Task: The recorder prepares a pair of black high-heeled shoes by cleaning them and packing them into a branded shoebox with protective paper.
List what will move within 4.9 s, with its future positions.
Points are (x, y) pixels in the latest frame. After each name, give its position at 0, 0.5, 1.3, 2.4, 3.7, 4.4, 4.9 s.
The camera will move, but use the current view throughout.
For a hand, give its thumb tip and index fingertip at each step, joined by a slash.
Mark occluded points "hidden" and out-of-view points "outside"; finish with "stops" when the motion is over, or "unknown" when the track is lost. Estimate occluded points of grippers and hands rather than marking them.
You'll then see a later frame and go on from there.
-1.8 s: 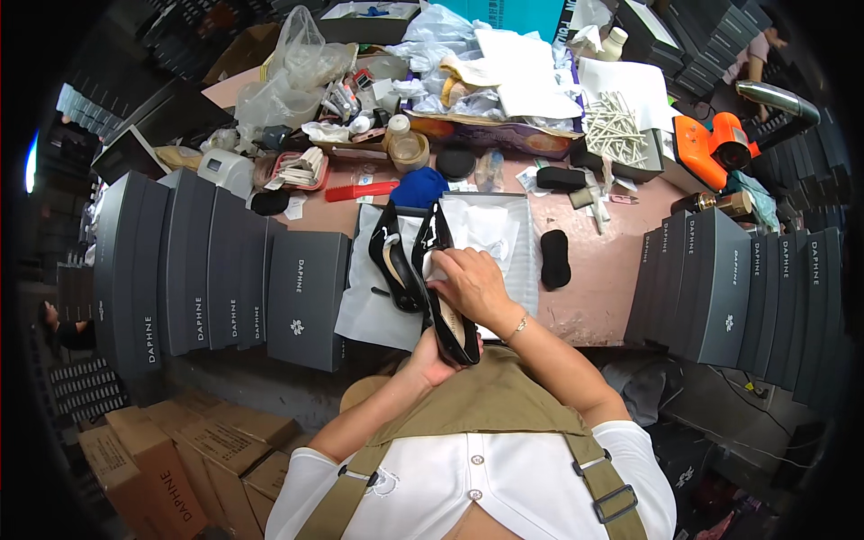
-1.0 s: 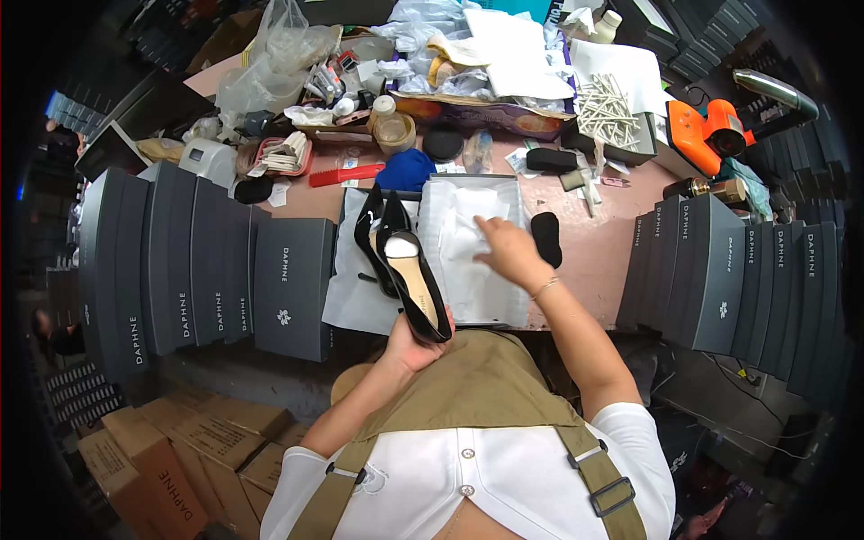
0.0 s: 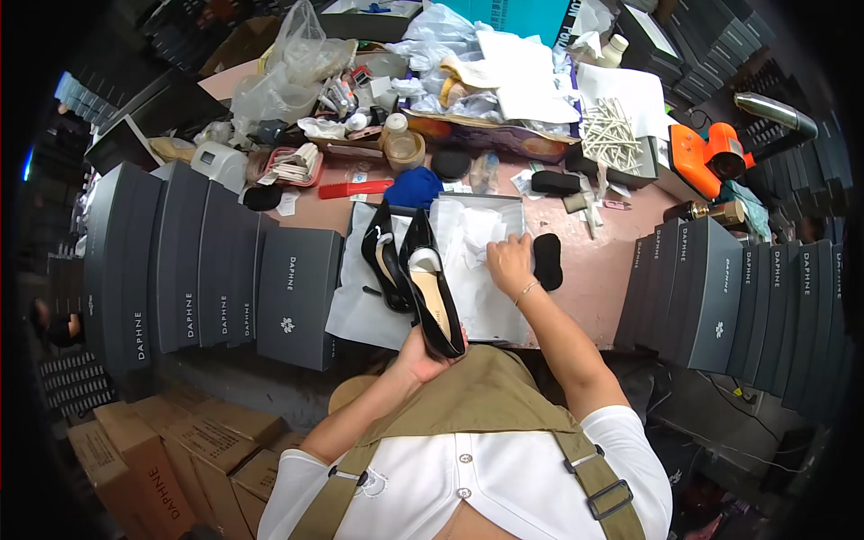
black patent high-heeled shoe: (431, 286) (438, 282) (447, 282) (425, 314) (447, 303) (467, 323) (465, 339)
black oval polishing sponge: (547, 262) (547, 262) (547, 262) (549, 252) (482, 286) (524, 297) (476, 250)
left hand: (433, 316)/(453, 318) (442, 309)/(462, 312) (445, 313)/(474, 332) (430, 288)/(446, 294) (454, 307)/(467, 308) (470, 301)/(459, 248) (462, 312)/(454, 262)
right hand: (486, 258)/(492, 248) (440, 291)/(436, 275) (458, 259)/(468, 208) (551, 262)/(560, 245) (473, 302)/(473, 277) (534, 297)/(533, 270) (475, 274)/(476, 265)

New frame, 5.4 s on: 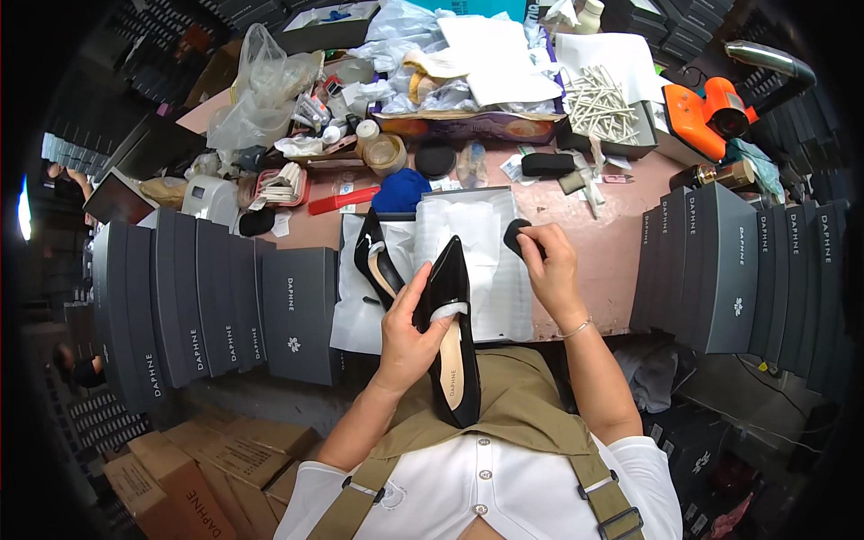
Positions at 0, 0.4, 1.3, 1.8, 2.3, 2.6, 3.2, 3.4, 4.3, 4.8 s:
black patent high-heeled shoe: (451, 331) (447, 327) (441, 315) (436, 310) (427, 308) (419, 301) (484, 257) (477, 258) (456, 299) (465, 319)
black oval polishing sponge: (520, 239) (527, 270) (518, 275) (515, 287) (515, 292) (513, 296) (515, 323) (511, 330) (558, 220) (525, 275)
left hand: (450, 311)/(429, 265) (444, 311)/(422, 263) (434, 296)/(421, 249) (423, 286)/(433, 254) (416, 279)/(448, 260) (419, 266)/(439, 249) (438, 291)/(413, 243) (472, 303)/(436, 228) (456, 321)/(445, 275) (461, 335)/(455, 290)
right hand: (522, 239)/(525, 235) (530, 267)/(533, 263) (521, 275)/(524, 268) (520, 287)/(522, 280) (519, 290)/(522, 283) (520, 296)/(520, 288) (499, 314)/(495, 307) (507, 313)/(497, 311) (562, 234)/(556, 214) (530, 271)/(529, 247)

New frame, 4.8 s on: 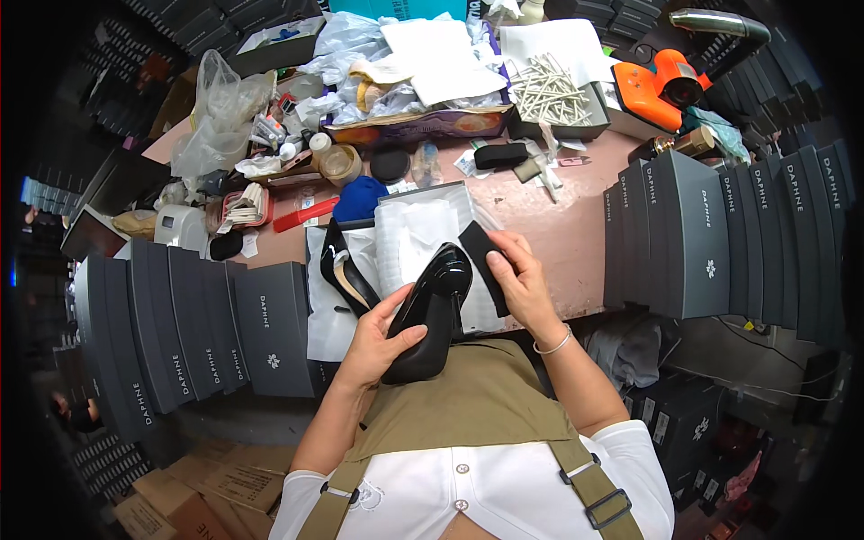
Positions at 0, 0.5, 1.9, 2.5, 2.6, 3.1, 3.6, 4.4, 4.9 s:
black patent high-heeled shoe: (429, 313) (435, 325) (423, 319) (421, 326) (422, 326) (445, 330) (454, 332) (409, 302) (322, 270)
black oval polishing sponge: (483, 263) (471, 272) (455, 265) (466, 266) (464, 262) (472, 263) (475, 270) (454, 217) (485, 230)
left hand: (426, 329)/(417, 286) (435, 341)/(422, 297) (419, 335)/(408, 292) (402, 306)/(388, 262) (365, 261)/(339, 229) (424, 292)/(390, 236) (478, 328)/(433, 273) (416, 291)/(378, 249) (328, 257)/(287, 204)
right hand: (487, 258)/(484, 236) (457, 291)/(457, 259) (441, 279)/(449, 250) (447, 283)/(456, 244) (446, 284)/(450, 246) (463, 282)/(452, 247) (473, 262)/(451, 256) (460, 222)/(462, 217) (486, 222)/(479, 206)

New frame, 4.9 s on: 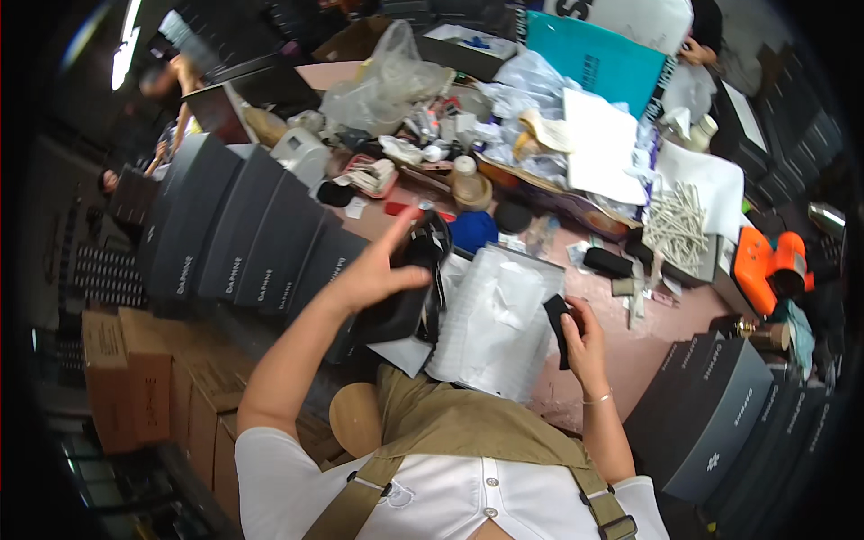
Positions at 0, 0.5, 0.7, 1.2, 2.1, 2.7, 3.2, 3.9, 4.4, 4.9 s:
black patent high-heeled shoe: (409, 281) (459, 373) (459, 377) (461, 387) (460, 393) (459, 389) (461, 384) (466, 377) (461, 381) (449, 355)
black oval polishing sponge: (558, 324) (554, 345) (578, 329) (584, 340) stops
black oval polishing sponge: (607, 263) (607, 263) (607, 263) (607, 263) (607, 263) (607, 263) (607, 263) (600, 260) (582, 290) (602, 276)
left hand: (420, 276)/(411, 209) (474, 382)/(477, 322) unknown
right hand: (562, 318)/(565, 301) (558, 343)/(563, 325) (573, 335)/(589, 315) (502, 379)/(498, 344) (506, 376)/(499, 353) (507, 377)/(496, 358) (546, 338)/(541, 327) (610, 266)/(619, 250) (580, 312)/(586, 279) (597, 289)/(606, 264)

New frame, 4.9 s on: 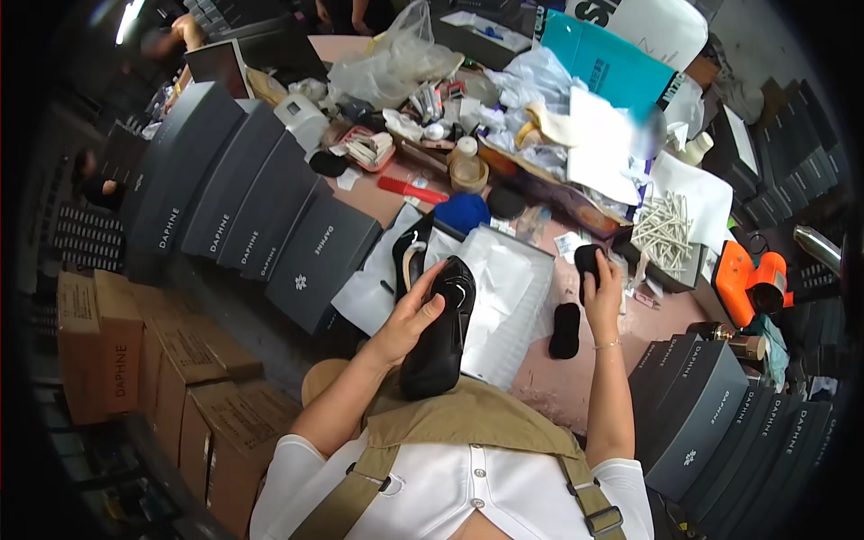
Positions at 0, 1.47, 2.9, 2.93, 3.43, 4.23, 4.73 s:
black patent high-heeled shoe: (440, 328) (469, 328) (465, 355) (470, 357) (465, 379) (602, 292) (587, 290)
black oval polishing sponge: (589, 267) (574, 283) stops
white translucent shoe bag: (499, 290) (499, 290) (499, 290) (499, 290) (499, 290) (499, 296) (455, 239)
left hand: (445, 298)/(446, 266) (444, 321)/(458, 292) (456, 320)/(475, 325) (464, 327)/(480, 323) (496, 340)/(492, 332) (476, 303)/(472, 308) (421, 271)/(414, 263)
right hand: (582, 279)/(593, 256) (473, 334)/(464, 301) (480, 306)/(485, 304) (488, 305)/(493, 304) (492, 362)/(486, 327) (619, 349)/(593, 328) (617, 355)/(582, 330)

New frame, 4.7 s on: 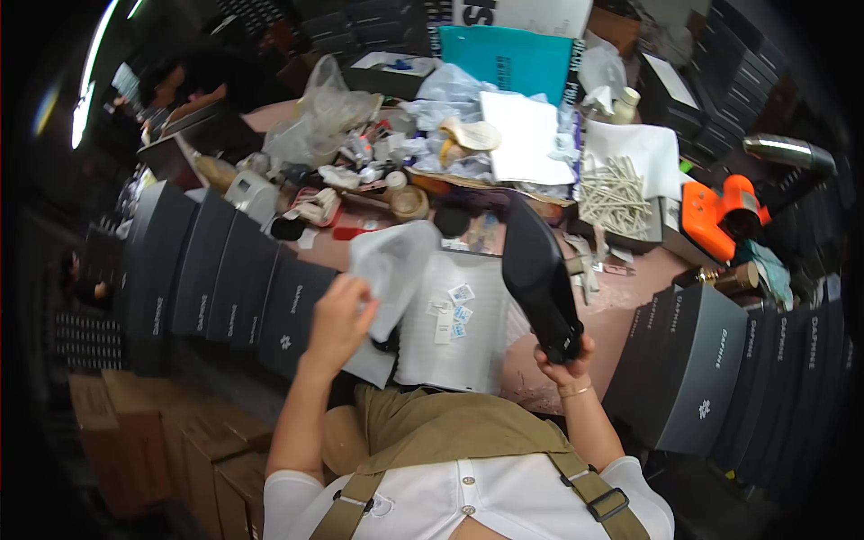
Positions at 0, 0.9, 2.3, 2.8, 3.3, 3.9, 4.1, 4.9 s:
black patent high-heeled shoe: (540, 281) (519, 323) (558, 366) (590, 352) stops
black patent high-heeled shoe: (378, 299) (378, 299) (378, 299) (377, 296) (372, 298) (487, 294) (486, 283) (481, 302)
white translucent shoe bag: (393, 267) (456, 285) (560, 369) (589, 352) (595, 348) stops
white translucent shoe bag: (371, 362) (371, 362) (371, 362) (371, 362) (371, 362) (369, 310) (367, 294) (402, 312)
left hand: (373, 304)/(365, 299) (436, 323)/(455, 295) (538, 449)/(567, 441) (387, 313)/(354, 295) (382, 324)/(367, 312) (400, 289)/(404, 287) (323, 302)/(330, 304) (378, 341)/(373, 326)
right hand: (592, 335)/(550, 320) (573, 330)/(538, 333) (582, 387)/(567, 366) (557, 375)/(560, 371) (396, 370)/(391, 321) (511, 338)/(499, 322) (550, 307)/(519, 298) (542, 323)/(506, 316)

